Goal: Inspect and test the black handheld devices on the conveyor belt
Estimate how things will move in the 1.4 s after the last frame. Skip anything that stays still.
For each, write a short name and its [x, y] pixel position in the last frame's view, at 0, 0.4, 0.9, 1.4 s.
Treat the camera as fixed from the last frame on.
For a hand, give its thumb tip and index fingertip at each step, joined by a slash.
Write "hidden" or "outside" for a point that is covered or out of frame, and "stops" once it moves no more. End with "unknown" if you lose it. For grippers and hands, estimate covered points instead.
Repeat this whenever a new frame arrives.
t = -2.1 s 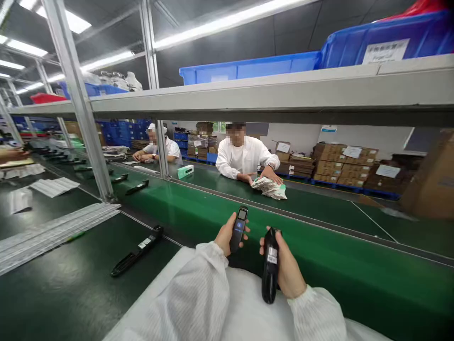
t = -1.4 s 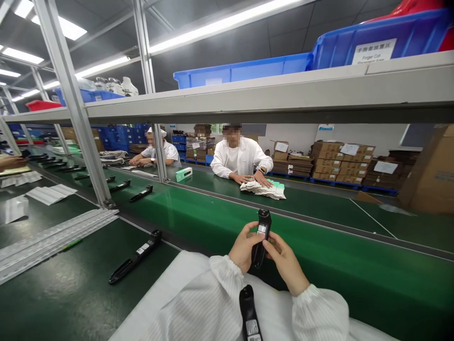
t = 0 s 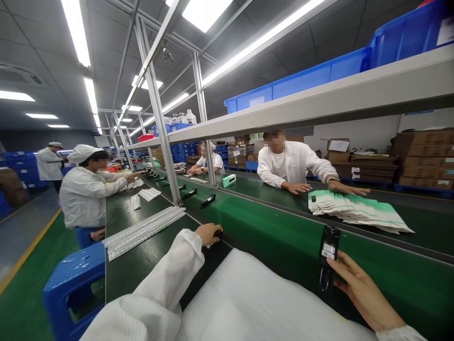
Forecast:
black handheld device: [216, 233] [212, 238] [207, 245] [207, 245]
left hand: [218, 240]/[223, 232] [243, 228]/[246, 221] [309, 245]/[310, 246] [312, 246]/[313, 248]
right hand: [329, 256]/[326, 250] [321, 255]/[319, 247] [331, 249]/[324, 251] [336, 249]/[326, 249]

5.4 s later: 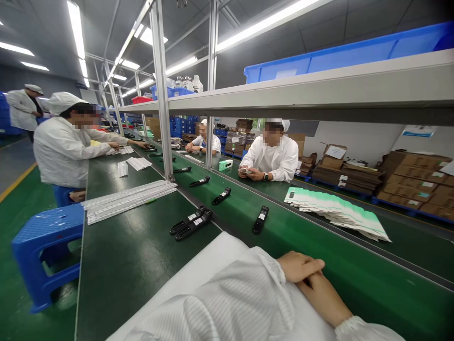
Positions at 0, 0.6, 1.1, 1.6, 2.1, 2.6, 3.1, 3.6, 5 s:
black handheld device: [260, 220] [274, 223] [304, 242] [309, 242] [328, 245] [329, 252] [340, 266] [344, 262] outside
black handheld device: [221, 196] [221, 196] [221, 196] [221, 196] [221, 196] [263, 213] [300, 232] [317, 233] [329, 260]
black handheld device: [199, 182] [199, 182] [199, 182] [199, 182] [199, 182] [199, 182] [199, 182] [199, 182] [276, 218]
left hand: [319, 259]/[318, 271] [272, 230]/[273, 223] [294, 226]/[312, 241] [304, 237]/[308, 240] [324, 258]/[318, 234] [261, 225]/[262, 213] [288, 224]/[298, 232] [306, 240]/[306, 237] [264, 219]/[270, 220]
right hand: [295, 273]/[286, 271] [292, 268]/[287, 270] [319, 247]/[313, 247] [330, 245]/[321, 243] [331, 243]/[317, 237] [330, 244]/[317, 241] [326, 250]/[321, 258] [331, 254]/[328, 244] [323, 246]/[311, 249]

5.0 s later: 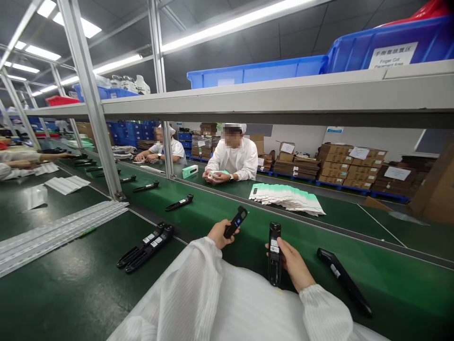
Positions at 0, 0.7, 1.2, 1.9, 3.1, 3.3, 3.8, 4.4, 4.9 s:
black handheld device: [275, 253] [289, 248] [366, 288] stops
black handheld device: [236, 223] [265, 240] [266, 232] [274, 248] [420, 302] stops
black handheld device: [179, 203] [179, 203] [179, 203] [179, 203] [179, 203] [179, 203] [235, 225] [246, 234] [265, 237]
left hand: [230, 224]/[236, 224] [260, 230]/[274, 236] [271, 243]/[264, 226] [253, 228]/[258, 232] [264, 243]/[267, 246] [270, 252]/[272, 254] [244, 232]/[243, 220] [247, 229]/[257, 231] [259, 226]/[274, 235]
right hand: [278, 237]/[271, 242] [289, 249]/[288, 237] [286, 232]/[272, 229] [281, 235]/[271, 236] [260, 265]/[254, 267] [260, 268]/[257, 272] [263, 262]/[259, 270] [266, 252]/[263, 257] [277, 239]/[272, 242]

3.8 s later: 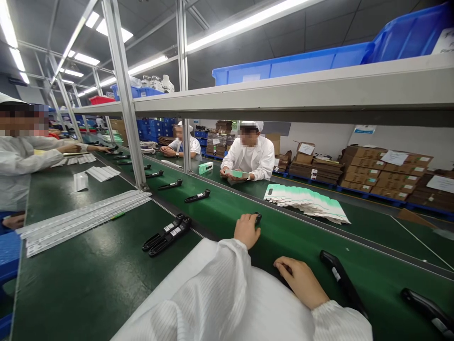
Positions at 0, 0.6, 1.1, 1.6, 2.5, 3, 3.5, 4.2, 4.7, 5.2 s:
black handheld device: [255, 222] [270, 231] [304, 235] [337, 231] [315, 255] [312, 248] outside stops
black handheld device: [197, 197] [197, 197] [197, 197] [197, 197] [197, 197] [197, 197] [249, 217] [274, 230] [295, 234] [306, 237]
left hand: [259, 231]/[258, 219] [263, 227]/[273, 230] [276, 226]/[292, 237] [296, 249]/[288, 228] [269, 229]/[270, 230] [278, 237]/[278, 240] [248, 224]/[246, 210] [266, 222]/[277, 228] [286, 233]/[288, 233] [299, 257]/[294, 226]
right hand: [279, 263]/[274, 271] [283, 253]/[279, 258] [295, 241]/[290, 244] [305, 235]/[289, 232] [301, 239]/[290, 246] [306, 250]/[302, 239] [284, 255]/[278, 257] [291, 245]/[285, 246] [303, 238]/[295, 234] [304, 236]/[294, 231]

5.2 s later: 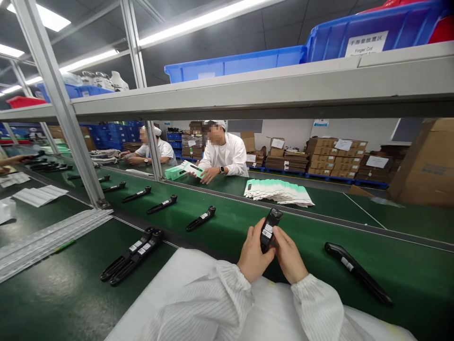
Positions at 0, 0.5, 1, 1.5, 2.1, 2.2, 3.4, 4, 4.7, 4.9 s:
black handheld device: [268, 231] [266, 241] [271, 251] [277, 242] [423, 285] stops
black handheld device: [201, 219] [216, 218] [233, 229] [249, 241] [257, 232] [258, 231] [268, 242] [399, 286] stops
black handheld device: [162, 205] [162, 205] [162, 205] [162, 205] [162, 205] [162, 205] [162, 205] [221, 223] [240, 232] [242, 234]
left hand: [272, 248]/[266, 220] [215, 220]/[210, 207] [233, 223]/[239, 223] [252, 227]/[267, 233] [270, 242]/[263, 225] [266, 236]/[262, 225] [253, 234]/[257, 235] [223, 230]/[224, 221] [244, 222]/[256, 224] [248, 224]/[258, 227]
right hand: [274, 228]/[267, 224] [273, 229]/[267, 231] [272, 231]/[266, 237] [278, 245]/[276, 237] [271, 230]/[263, 227] [272, 229]/[265, 228] [277, 245]/[273, 234] [259, 252]/[252, 255] [262, 241]/[258, 243] [263, 239]/[260, 240]

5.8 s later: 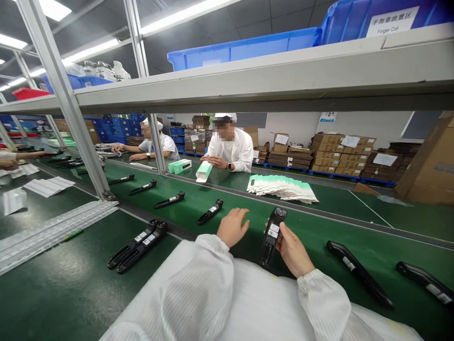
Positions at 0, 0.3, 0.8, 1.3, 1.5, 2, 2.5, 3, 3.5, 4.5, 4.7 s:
black handheld device: [272, 236] [272, 237] [283, 247] [284, 235] [289, 238] [317, 254] stops
black handheld device: [210, 212] [218, 211] [248, 223] [258, 229] [260, 221] [269, 234] [283, 239] [279, 239] [281, 239] [325, 260] [325, 260]
black handheld device: [170, 200] [170, 200] [170, 200] [170, 200] [170, 200] [170, 200] [170, 200] [170, 200] [170, 200] [247, 226] [254, 217]
left hand: [247, 219]/[250, 211] [216, 218]/[215, 208] [244, 220]/[252, 221] [255, 221]/[263, 225] [264, 230]/[260, 217] [254, 219]/[258, 218] [247, 215]/[252, 222] [253, 224]/[257, 227] [250, 227]/[252, 221] [246, 215]/[259, 221] [257, 223]/[256, 218]
right hand: [281, 222]/[269, 221] [280, 223]/[268, 222] [279, 225]/[272, 235] [282, 236]/[282, 225] [279, 225]/[273, 221] [276, 224]/[268, 226] [288, 220]/[273, 222] [274, 233]/[274, 232] [277, 235]/[272, 226] [268, 231]/[265, 228] [273, 226]/[266, 224]

